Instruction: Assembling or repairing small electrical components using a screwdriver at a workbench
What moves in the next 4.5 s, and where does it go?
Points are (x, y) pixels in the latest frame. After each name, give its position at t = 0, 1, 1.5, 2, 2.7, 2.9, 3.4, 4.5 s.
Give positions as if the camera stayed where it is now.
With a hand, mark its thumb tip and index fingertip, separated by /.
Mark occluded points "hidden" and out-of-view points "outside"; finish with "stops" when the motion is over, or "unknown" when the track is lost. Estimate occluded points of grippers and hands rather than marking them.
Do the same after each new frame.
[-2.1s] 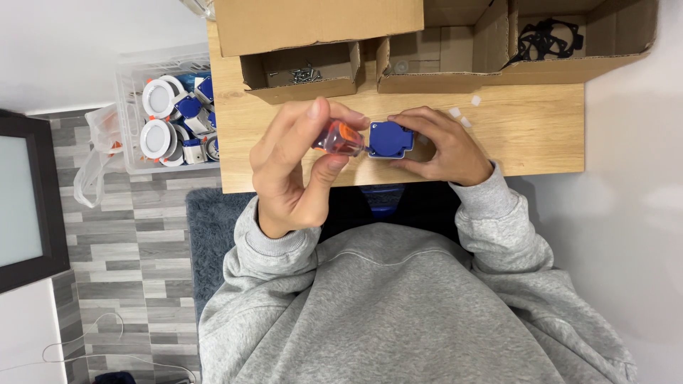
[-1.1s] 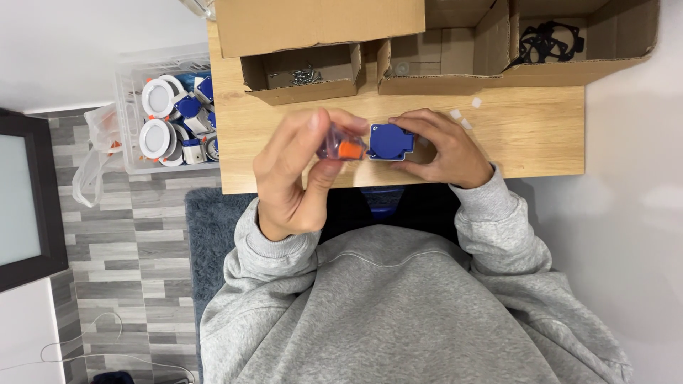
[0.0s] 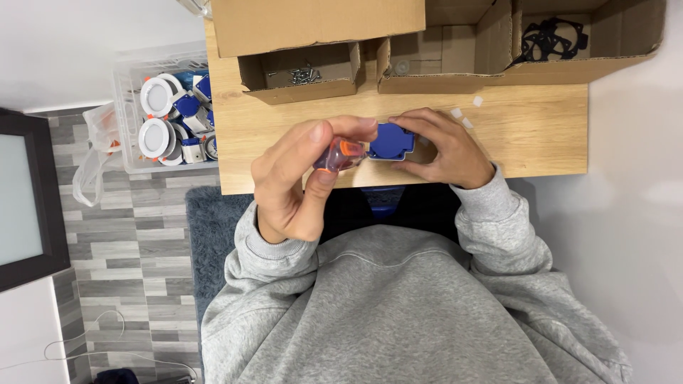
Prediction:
orange and clear handled screwdriver: (343, 154) (347, 147) (347, 145) (352, 136) (367, 121) (365, 130) (364, 127) (364, 135)
left hand: (331, 165)/(326, 131) (325, 155)/(327, 126) (331, 156)/(335, 129) (360, 142)/(351, 113) (367, 150)/(369, 101) (348, 133)/(379, 108) (348, 114)/(388, 106) (350, 122)/(389, 112)

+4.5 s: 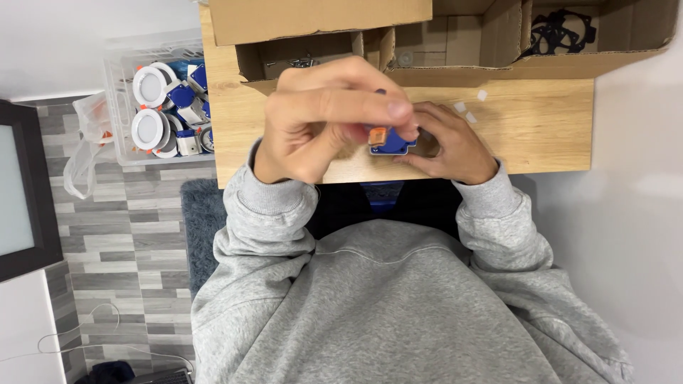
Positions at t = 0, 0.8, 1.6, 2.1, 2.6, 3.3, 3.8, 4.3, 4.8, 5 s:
orange and clear handled screwdriver: (377, 134) (381, 121) (319, 148) (235, 191) (284, 86) (250, 42) (252, 34) (214, 169) (266, 210) (295, 183)
blue-lidded electrical socket: (395, 142) (395, 133) (394, 134) (392, 125) (388, 126) (388, 129) (390, 120) (392, 126) stops
small metal screw: hidden hidden hidden hidden hidden hidden hidden (332, 81) (399, 153) (427, 152)
left hand: (362, 120)/(403, 110) (357, 100)/(407, 71) (312, 156)/(260, 99) (221, 191)/(138, 234) (273, 78)/(241, 92) (272, 61)/(224, 49) (269, 52)/(220, 27) (218, 191)/(111, 224) (254, 241)/(159, 247) (277, 208)/(197, 193)
right hand: (393, 160)/(397, 118) (394, 163)/(397, 110) (395, 164)/(398, 116) (391, 158)/(396, 108) (391, 151)/(398, 103) (390, 145)/(394, 100) (392, 136)/(394, 90) (393, 149)/(398, 103) (414, 167)/(427, 116) (422, 170)/(435, 145)

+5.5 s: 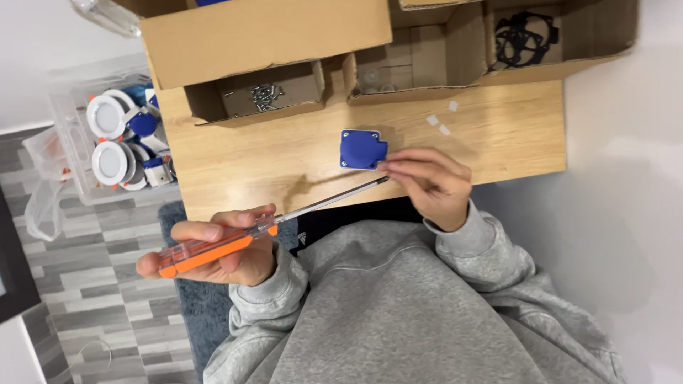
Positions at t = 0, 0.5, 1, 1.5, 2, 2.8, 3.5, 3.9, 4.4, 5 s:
orange and clear handled screwdriver: (251, 233) (253, 231) (266, 232) (207, 250) (238, 295) (340, 240) (346, 229) (344, 219) (360, 228) (355, 234)
blue-lidded electrical socket: (362, 149) (362, 149) (362, 149) (354, 146) (361, 166) stops
small metal screw: (386, 179) (399, 181) (410, 182) (356, 173) (355, 209) (390, 202) (381, 201) (375, 200) hidden hidden
left hand: (227, 260)/(143, 262) (222, 261)/(141, 257) (233, 265)/(149, 263) (185, 292)/(85, 310) (249, 322)/(127, 362) (358, 257)/(317, 244) (346, 249)/(337, 238) (369, 274)/(339, 228) (358, 273)/(371, 249) (393, 278)/(378, 253)
right hand: (388, 168)/(388, 167) (405, 181)/(407, 175) (411, 183)/(415, 178) (349, 181)/(343, 138) (346, 200)/(346, 137) (350, 204)/(345, 139) (348, 202)/(343, 137) (347, 202)/(343, 137) (347, 186)/(344, 137) (346, 189)/(344, 138)

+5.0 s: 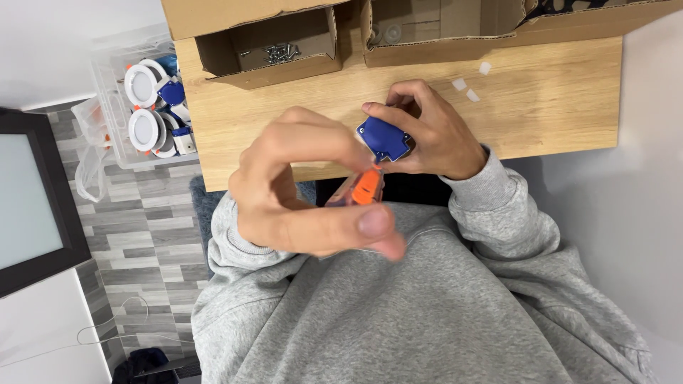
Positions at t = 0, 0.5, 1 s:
left hand: (401, 243)/(384, 209) (403, 227)/(390, 218) (349, 223)/(376, 223)

